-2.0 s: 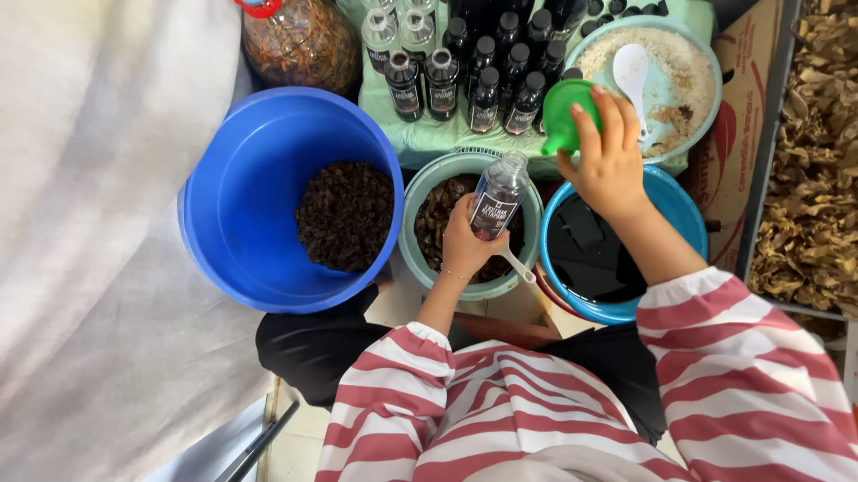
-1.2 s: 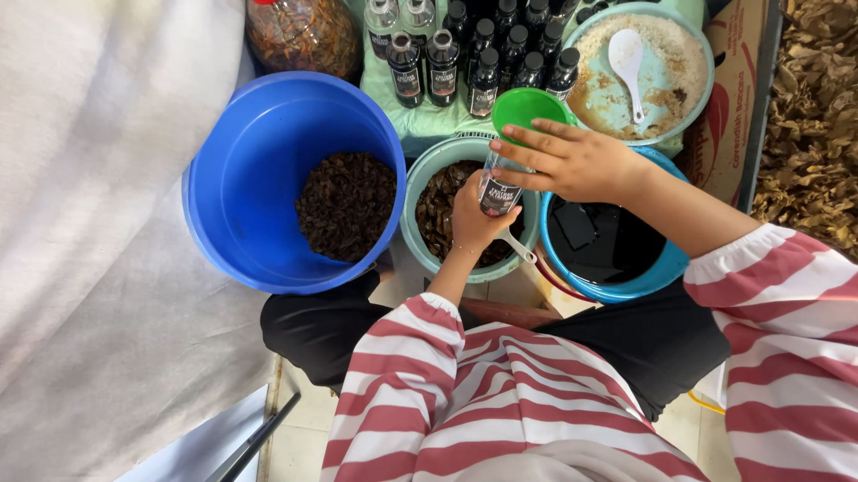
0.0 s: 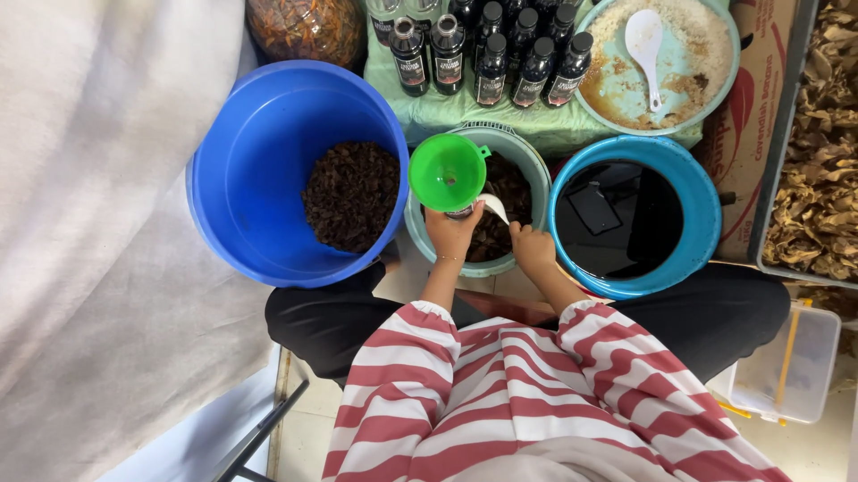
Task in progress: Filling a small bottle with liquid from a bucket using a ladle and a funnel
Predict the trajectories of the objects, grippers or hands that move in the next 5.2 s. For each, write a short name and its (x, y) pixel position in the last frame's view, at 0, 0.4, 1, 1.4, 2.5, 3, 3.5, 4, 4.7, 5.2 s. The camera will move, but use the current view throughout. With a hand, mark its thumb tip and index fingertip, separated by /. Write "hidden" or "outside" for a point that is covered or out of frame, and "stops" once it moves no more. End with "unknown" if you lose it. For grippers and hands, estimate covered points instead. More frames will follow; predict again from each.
small labeled plastic bottle: (457, 210) (465, 212) (472, 209) (481, 202) (500, 192) stops
green plastic funnel: (448, 173) (456, 172) (470, 171) (488, 164) (510, 162) (510, 158) (502, 148) (501, 149) (500, 153) (508, 158)
cream plastic ladle: (501, 214) (628, 186) (607, 212) (638, 183) (538, 155) (521, 153) (600, 121) (643, 223) (615, 209) (658, 134)
left hand: (481, 204)/(447, 192) (487, 206)/(451, 192) (494, 206)/(458, 185) (500, 202)/(465, 176) (512, 205)/(484, 180) (514, 200)/(481, 174) (511, 191)/(477, 165) (511, 196)/(473, 168) (508, 198)/(473, 172) (509, 202)/(483, 179)
right hand: (520, 235)/(520, 231) (624, 216)/(631, 214) (613, 220)/(609, 231) (655, 195)/(651, 217) (585, 159)/(605, 166) (566, 177)/(582, 182) (616, 159)/(631, 156) (646, 248)/(655, 246) (628, 216)/(626, 230) (687, 135)/(699, 175)

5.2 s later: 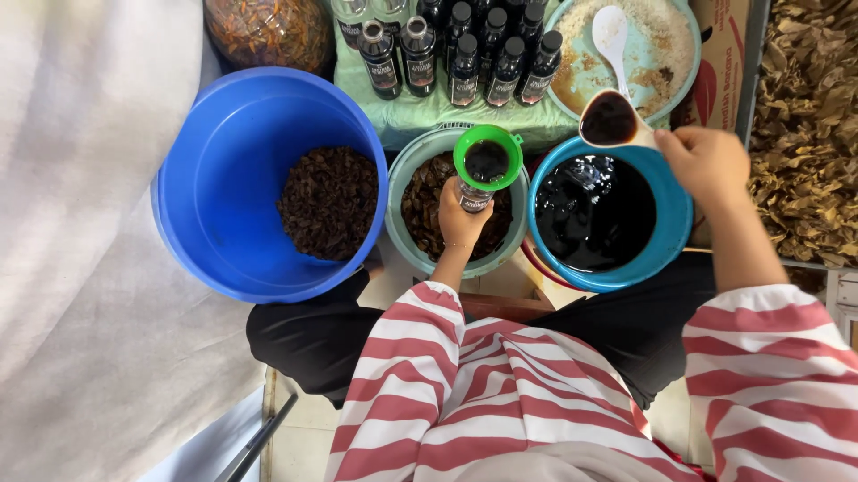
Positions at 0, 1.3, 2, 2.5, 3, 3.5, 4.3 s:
green plastic funnel: (487, 158) (493, 153) (494, 149) (475, 146) (469, 158) (472, 158) (492, 159)
cream plastic ladle: (634, 133) (538, 142) (530, 136) (592, 186) (604, 216) (595, 208) (623, 131)
right hand: (659, 130)/(673, 169) (563, 136)/(609, 157) (564, 156)/(592, 162) (594, 209)/(600, 206) (603, 236)/(609, 233) (602, 223)/(600, 232) (656, 143)/(674, 178)

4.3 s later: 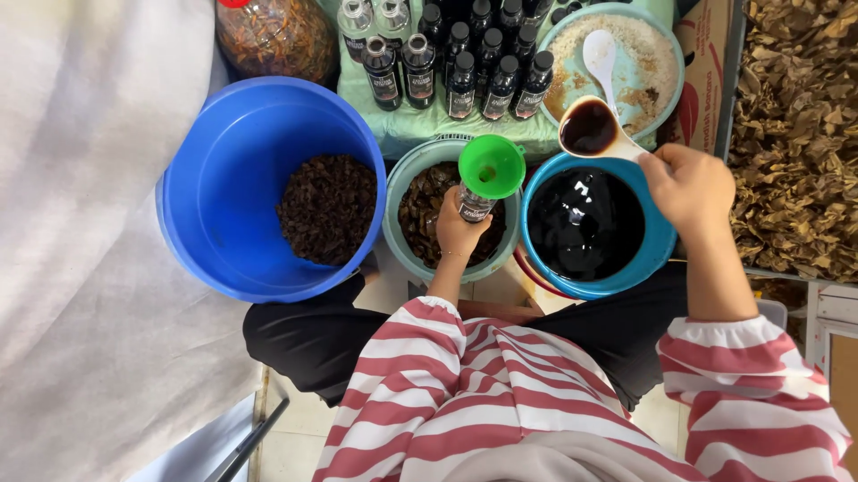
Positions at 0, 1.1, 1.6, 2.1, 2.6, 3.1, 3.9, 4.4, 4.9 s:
cream plastic ladle: (615, 142) (524, 159) (512, 153) (590, 145) (593, 230) (596, 205) (553, 140) (533, 146) (529, 148)
right hand: (646, 154)/(663, 187) (555, 169)/(575, 174) (548, 174)/(565, 181) (594, 179)/(602, 175) (597, 246)/(602, 244) (609, 214)/(609, 227) (584, 135)/(606, 161) (558, 150)/(594, 164) (543, 163)/(593, 178)

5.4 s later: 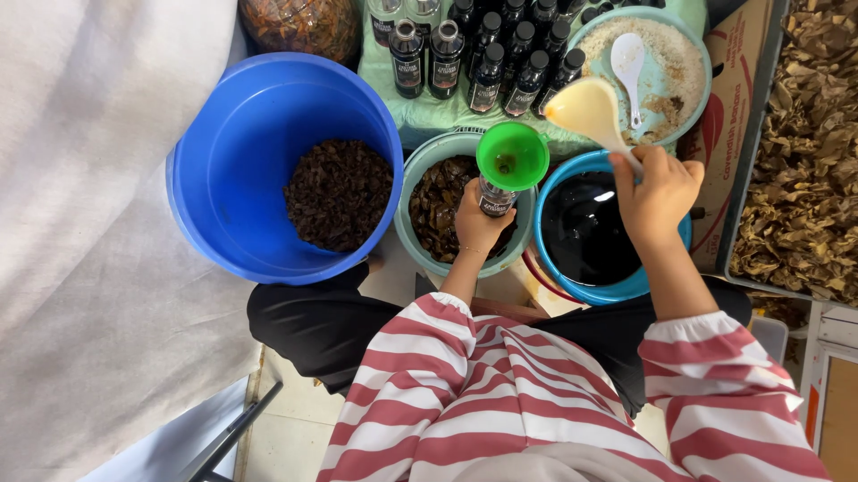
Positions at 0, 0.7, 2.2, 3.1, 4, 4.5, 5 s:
cream plastic ladle: (602, 129) (597, 230) (580, 135) (601, 127) (575, 235) (612, 200) (613, 144)
right hand: (609, 155)/(634, 157) (598, 240)/(607, 244) (621, 142)/(643, 132) (611, 158)/(630, 151) (578, 253)/(580, 252) (626, 223)/(629, 220) (644, 156)/(649, 164)

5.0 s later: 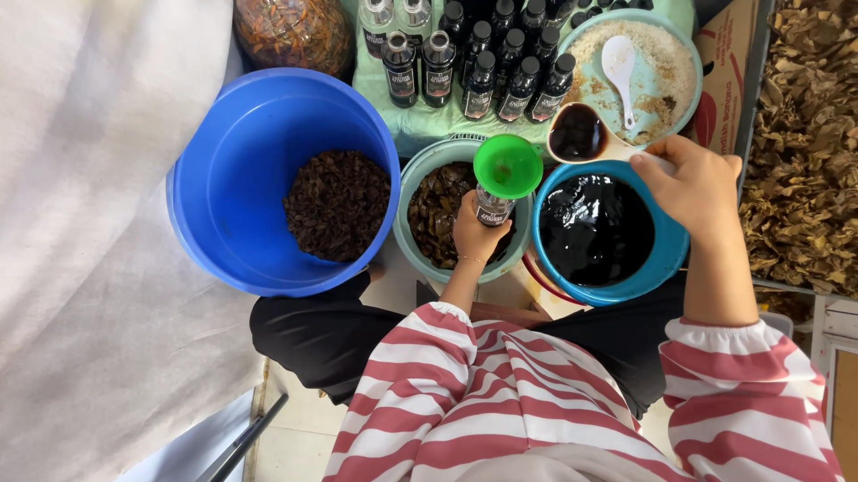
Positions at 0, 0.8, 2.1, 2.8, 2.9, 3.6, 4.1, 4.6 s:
cream plastic ladle: (606, 146) (554, 156) (607, 174) (579, 235) (586, 228) (632, 152) (567, 151) (556, 150)
right hand: (638, 156)/(643, 164) (580, 165)/(607, 165) (615, 199)/(625, 196) (584, 247)/(589, 249) (589, 241)/(593, 244) (655, 153)/(655, 168) (591, 148)/(609, 159) (579, 152)/(611, 157)

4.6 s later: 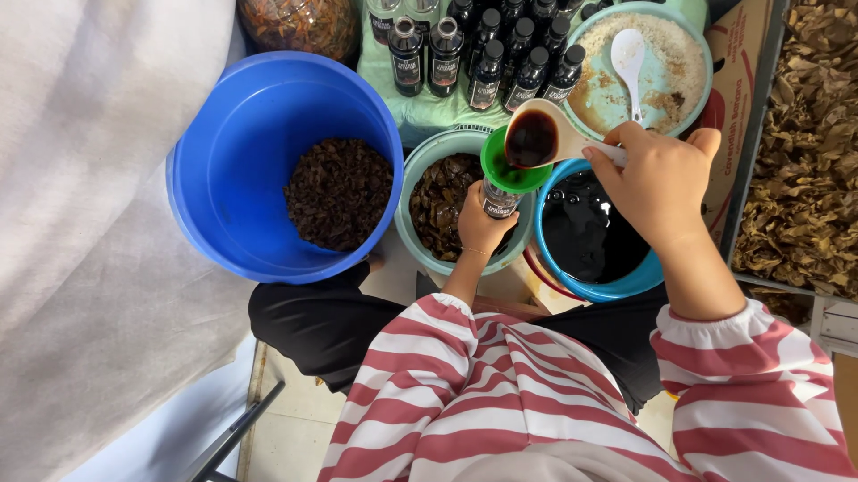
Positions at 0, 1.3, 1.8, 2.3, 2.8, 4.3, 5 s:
cream plastic ladle: (566, 142) (635, 160) (584, 237) (606, 205) (636, 137) (558, 144) (611, 141)
right hand: (589, 145)/(621, 150) (643, 186)/(651, 185) (590, 251)/(585, 257) (614, 224)/(614, 222) (663, 156)/(662, 157) (600, 154)/(616, 161) (623, 174)/(627, 169)

